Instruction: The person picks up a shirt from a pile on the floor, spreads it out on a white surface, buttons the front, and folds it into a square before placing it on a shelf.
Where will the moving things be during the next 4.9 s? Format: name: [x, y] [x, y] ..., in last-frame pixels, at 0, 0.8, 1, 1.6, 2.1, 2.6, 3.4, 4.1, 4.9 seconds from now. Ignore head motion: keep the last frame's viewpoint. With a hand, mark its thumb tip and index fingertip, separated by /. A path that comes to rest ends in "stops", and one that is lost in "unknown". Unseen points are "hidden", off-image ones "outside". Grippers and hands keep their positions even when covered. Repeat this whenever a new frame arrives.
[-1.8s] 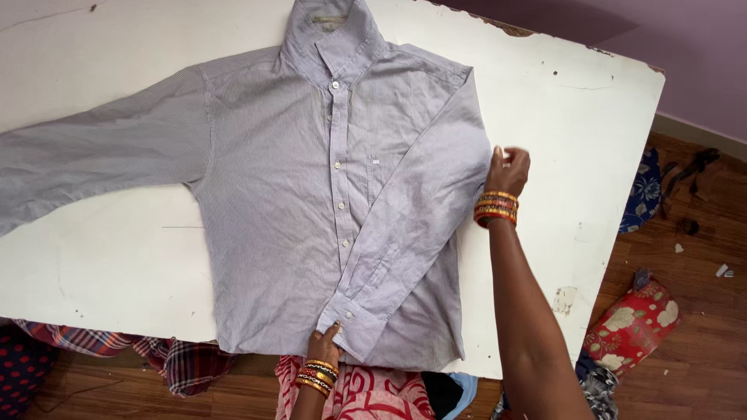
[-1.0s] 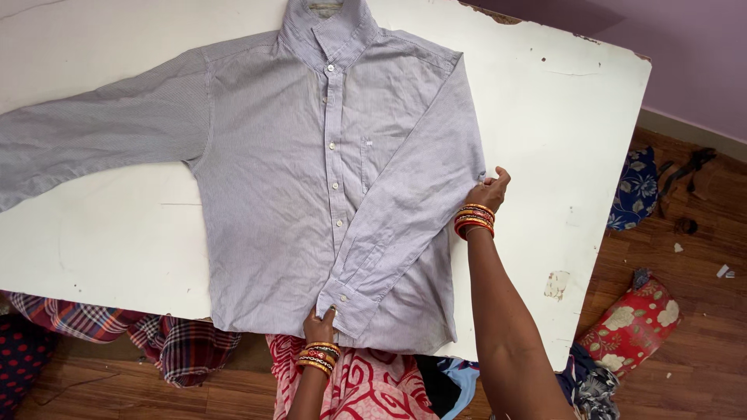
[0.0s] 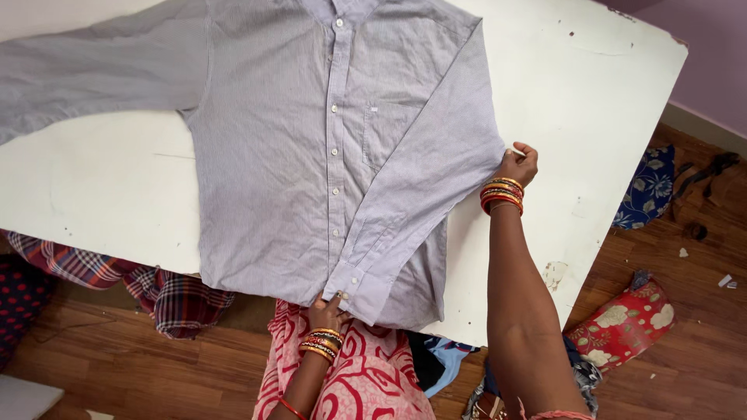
light lavender striped button-up shirt: [334, 140] [327, 137] [319, 138] [301, 124] [267, 113] [131, 92] [310, 126] [314, 119] [329, 131]
left hand: [340, 294]/[339, 288] [301, 277]/[299, 277] [184, 240]/[185, 239] outside outside outside [155, 84]/[142, 68] outside [189, 12]/[178, 8]
right hand: [507, 154]/[513, 147] [374, 242]/[386, 214] [317, 201]/[326, 174] [141, 112]/[149, 73] [146, 110]/[159, 74] [166, 69]/[182, 62] [295, 215]/[307, 191] [297, 246]/[310, 231] [305, 272]/[325, 264]

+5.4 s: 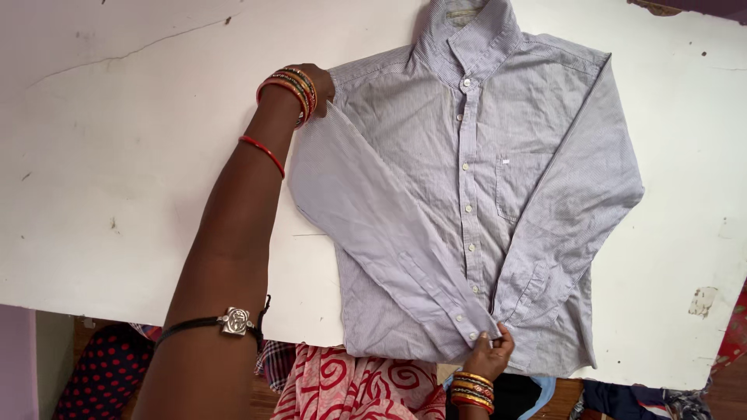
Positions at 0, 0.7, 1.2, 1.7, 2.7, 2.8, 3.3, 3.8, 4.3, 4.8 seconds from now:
left hand: [313, 105]/[328, 91] [323, 114]/[301, 109] [316, 106]/[308, 108] [353, 185]/[329, 156] [329, 163]/[307, 162] [329, 166]/[309, 168] [326, 172]/[299, 155] [327, 229]/[288, 217] [369, 294]/[341, 290] [377, 307]/[365, 319]
right hand: [480, 331]/[496, 322] [487, 319]/[518, 314] [470, 350]/[494, 343] [456, 343]/[481, 331] [353, 382]/[361, 361] [354, 381]/[366, 366] [366, 360]/[372, 352] [469, 377]/[471, 375] [370, 381]/[383, 352] [379, 350]/[402, 318]

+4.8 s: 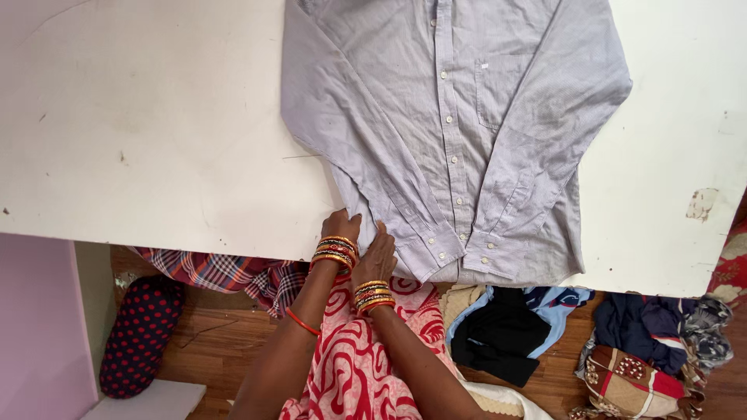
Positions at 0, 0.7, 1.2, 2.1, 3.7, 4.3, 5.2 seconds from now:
light lavender striped button-up shirt: [448, 110] [444, 107] [456, 105] [521, 101] [506, 110] [499, 122] [488, 99]
left hand: [359, 216]/[349, 229] [309, 98]/[304, 117] [330, 46]/[328, 38] [538, 6]/[529, 7] outside outside outside
right hand: [362, 254]/[380, 221] [400, 280]/[403, 270] [440, 279]/[445, 269] [540, 263]/[537, 260] [487, 277]/[484, 274] [462, 293]/[455, 292] [469, 254]/[491, 247]

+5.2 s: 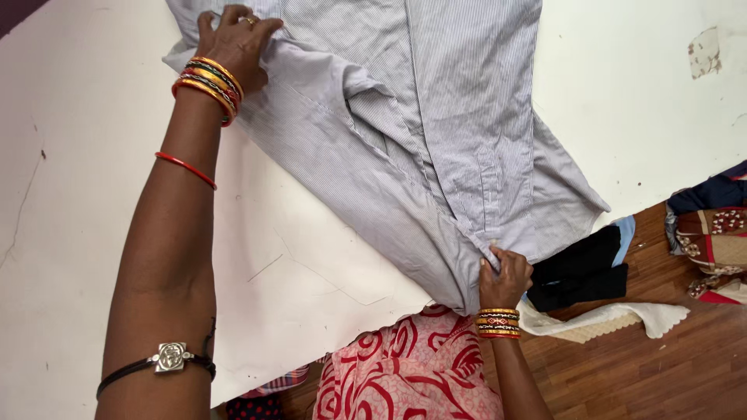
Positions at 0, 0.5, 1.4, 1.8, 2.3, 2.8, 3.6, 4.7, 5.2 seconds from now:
light lavender striped button-up shirt: [397, 111] [379, 132] [358, 152] [359, 152] [361, 151] [356, 144] [351, 149] [356, 152] [353, 156]
left hand: [250, 72]/[275, 22] [177, 113]/[180, 109] [222, 214]/[239, 213] [210, 236]/[217, 241] [170, 192]/[159, 201] [127, 148]/[118, 146] [214, 249]/[200, 250] [208, 250]/[204, 251] [209, 232]/[182, 235]
right hand: [479, 263]/[497, 245] [414, 363]/[416, 352] [429, 275]/[439, 259] [462, 266]/[465, 261] [459, 277]/[461, 271] [458, 277]/[461, 269] [457, 279]/[478, 266] [454, 290]/[470, 277] [394, 309]/[406, 287]

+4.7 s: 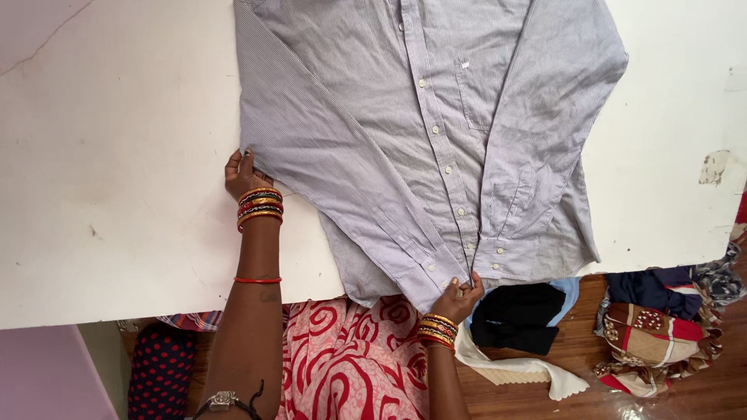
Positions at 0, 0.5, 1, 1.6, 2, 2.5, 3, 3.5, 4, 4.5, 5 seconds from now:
light lavender striped button-up shirt: [433, 121] [430, 123] [435, 132] [438, 134] [449, 128] [468, 127] [475, 125] [484, 115] [458, 116] [471, 116] [466, 117]
left hand: [251, 151]/[244, 151] [261, 135]/[233, 126] [263, 134]/[248, 141] [264, 135]/[250, 134] [365, 160]/[354, 137] [592, 193]/[612, 175] [605, 172]/[600, 172] [558, 88]/[557, 53] [512, 152]/[490, 143] [536, 218]/[528, 212] [549, 255]/[535, 250]
right hand: [455, 279]/[474, 273] [399, 276]/[421, 259] [336, 296]/[382, 262] [372, 287]/[394, 265] [553, 287]/[569, 289] [609, 249]/[609, 257] [601, 246]/[605, 253] [549, 244]/[570, 238] [544, 229]/[570, 220] [591, 232]/[590, 232] [606, 258]/[600, 250]

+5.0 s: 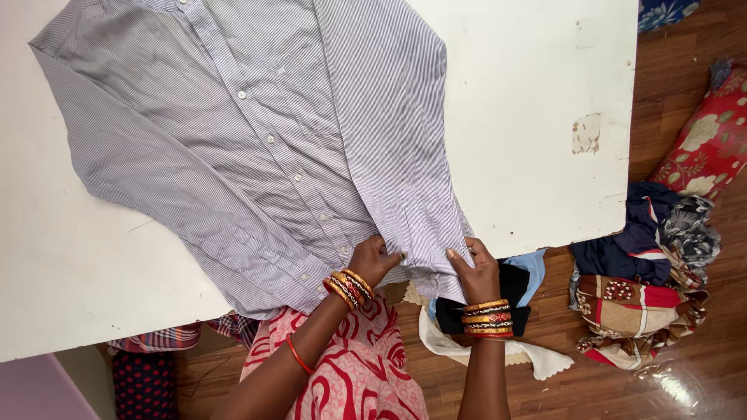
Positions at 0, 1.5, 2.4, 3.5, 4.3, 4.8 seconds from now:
light lavender striped button-up shirt: [264, 131] [259, 134] [214, 147] [252, 163] [232, 166] [258, 167]
left hand: [402, 255]/[396, 250] [429, 250]/[427, 226] [373, 249]/[369, 247] [369, 202]/[398, 187] [316, 140]/[332, 127] [296, 94]/[297, 90]
right hand: [450, 254]/[454, 244] [403, 48]/[417, 43] [231, 143]/[219, 119] [441, 258]/[446, 252] [455, 258]/[457, 253] [456, 255]/[460, 251]

